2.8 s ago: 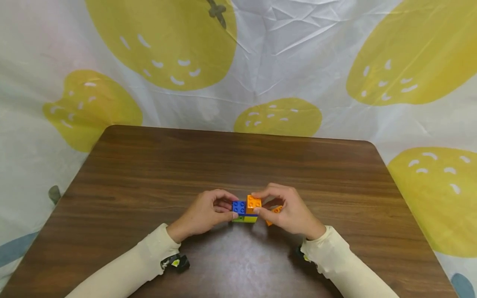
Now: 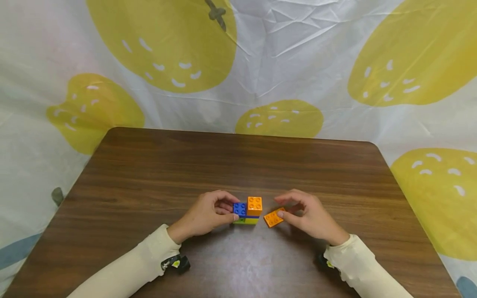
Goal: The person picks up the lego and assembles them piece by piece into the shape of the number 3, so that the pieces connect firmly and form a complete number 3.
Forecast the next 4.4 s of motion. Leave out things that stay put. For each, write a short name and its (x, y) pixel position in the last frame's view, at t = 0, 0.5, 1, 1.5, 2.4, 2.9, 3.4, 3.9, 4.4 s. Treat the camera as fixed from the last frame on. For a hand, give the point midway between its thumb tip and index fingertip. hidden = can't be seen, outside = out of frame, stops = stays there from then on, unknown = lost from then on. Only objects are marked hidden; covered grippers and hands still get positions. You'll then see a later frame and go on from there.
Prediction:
flat orange 2x4 lego plate: (274, 218) (275, 217) (276, 217) (276, 217) (277, 214) (277, 211) (278, 206) (280, 204) (280, 199)

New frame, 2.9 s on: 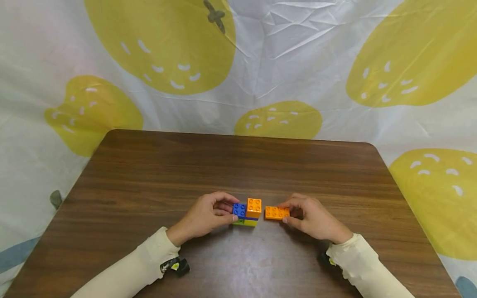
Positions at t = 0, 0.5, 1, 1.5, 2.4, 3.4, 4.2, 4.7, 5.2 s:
flat orange 2x4 lego plate: (277, 213) (278, 208) (280, 205) (280, 200) (272, 196) (257, 196) (248, 197) stops
right hand: (281, 210) (282, 206) (283, 204) (283, 200) (277, 197) (263, 195) (254, 196) stops

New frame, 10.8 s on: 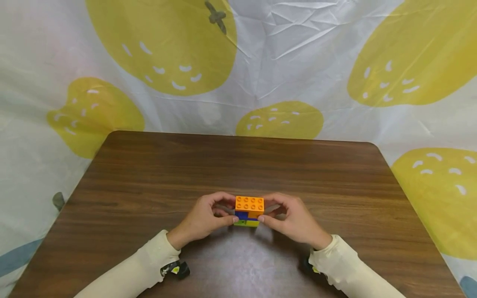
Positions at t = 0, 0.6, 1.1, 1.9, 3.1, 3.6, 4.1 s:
multicolored lego stack (green, yellow, blue and orange): (248, 218) (248, 218) (249, 217) (250, 216) (253, 208) (253, 201) (251, 199)
flat orange 2x4 lego plate: (250, 204) (250, 203) (250, 202) (252, 192) (251, 182) (250, 177) (247, 178)
left hand: (241, 207) (241, 209) (242, 208) (243, 203) (242, 192) (242, 188) (241, 187)
right hand: (260, 208) (259, 209) (259, 207) (262, 202) (264, 192) (262, 187) (259, 186)

